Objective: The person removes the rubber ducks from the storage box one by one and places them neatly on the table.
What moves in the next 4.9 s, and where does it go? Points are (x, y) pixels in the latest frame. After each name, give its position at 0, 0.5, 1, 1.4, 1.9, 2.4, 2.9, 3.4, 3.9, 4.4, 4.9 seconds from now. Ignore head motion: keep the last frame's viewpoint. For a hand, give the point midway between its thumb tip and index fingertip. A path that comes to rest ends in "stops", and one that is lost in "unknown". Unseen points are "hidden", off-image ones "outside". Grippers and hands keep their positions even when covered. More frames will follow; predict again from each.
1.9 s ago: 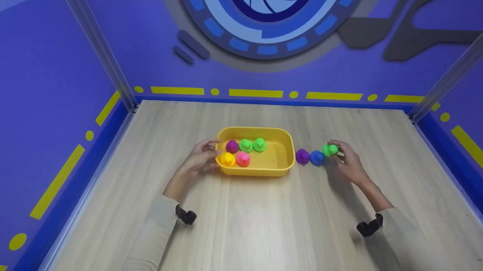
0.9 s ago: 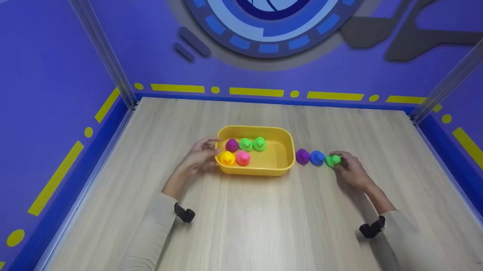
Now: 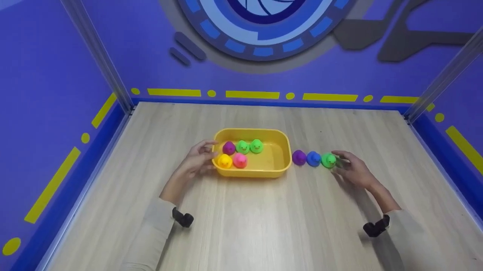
right hand: (336, 164) (343, 163) (348, 158) (344, 153) (336, 148) (327, 145) (317, 145) (303, 143) (289, 144) (270, 149) (264, 148)

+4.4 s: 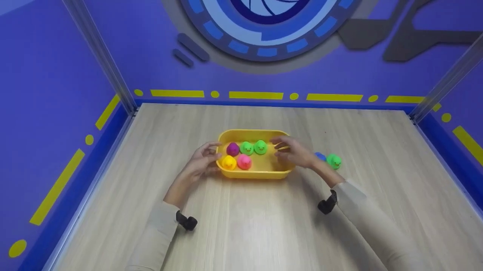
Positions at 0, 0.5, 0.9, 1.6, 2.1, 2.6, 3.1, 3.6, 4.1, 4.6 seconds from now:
green rubber duck: (260, 148) (260, 148) (260, 148) (261, 152) (262, 151) (264, 151) (275, 146) (288, 145) (292, 146) (302, 144)
right hand: (275, 150) (269, 149) (265, 151) (262, 155) (263, 153) (265, 154) (275, 150) (289, 149) (293, 149) (302, 148)

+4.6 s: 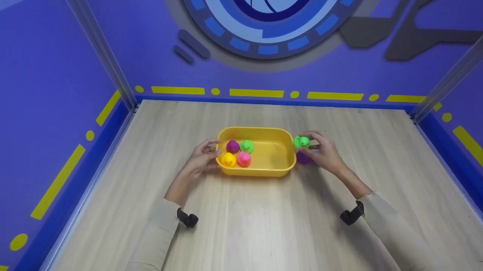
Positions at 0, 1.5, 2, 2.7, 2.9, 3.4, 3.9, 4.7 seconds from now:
green rubber duck: (301, 142) (322, 145) (330, 146) (340, 149) (344, 150) (351, 153) (350, 158) (349, 162)
right hand: (302, 146) (323, 149) (330, 150) (340, 152) (344, 152) (353, 155) (353, 160) (351, 166)

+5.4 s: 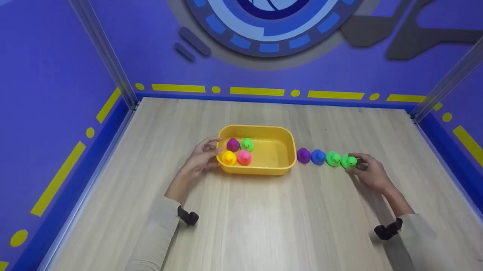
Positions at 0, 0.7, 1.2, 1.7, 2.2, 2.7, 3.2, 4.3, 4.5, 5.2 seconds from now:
right hand: (351, 165) (352, 162) (350, 160) (348, 158) (344, 153) (336, 150) (325, 149) (286, 148) (280, 149) (266, 152)

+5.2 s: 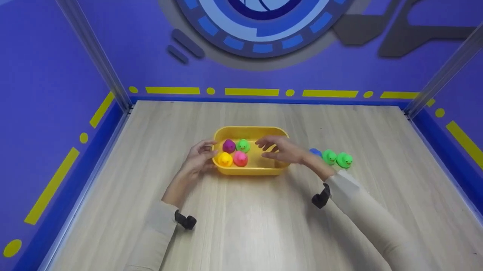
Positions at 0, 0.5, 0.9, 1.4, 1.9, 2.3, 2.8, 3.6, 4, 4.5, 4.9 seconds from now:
pink rubber duck: (240, 158) (240, 158) (240, 158) (240, 158) (240, 158) (240, 161) (244, 159) (256, 150) (260, 147) (265, 143) (270, 142)
right hand: (262, 153) (255, 156) (252, 156) (248, 158) (244, 162) (243, 164) (248, 160) (261, 153) (265, 150) (271, 147) (275, 145)

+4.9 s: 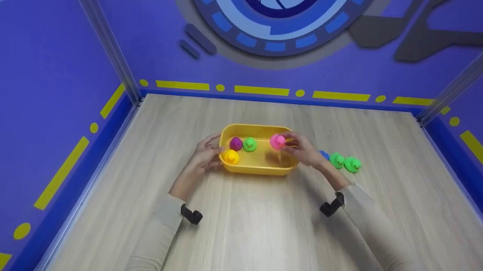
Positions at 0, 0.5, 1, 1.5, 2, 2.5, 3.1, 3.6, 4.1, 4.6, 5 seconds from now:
pink rubber duck: (278, 142) (285, 139) (293, 140) (304, 141) (318, 143) (334, 145) (349, 145) (361, 149) (370, 157) (371, 163) (367, 168)
right hand: (282, 146) (290, 143) (298, 145) (309, 145) (323, 149) (339, 150) (354, 151) (367, 154) (375, 162) (374, 167) (373, 170)

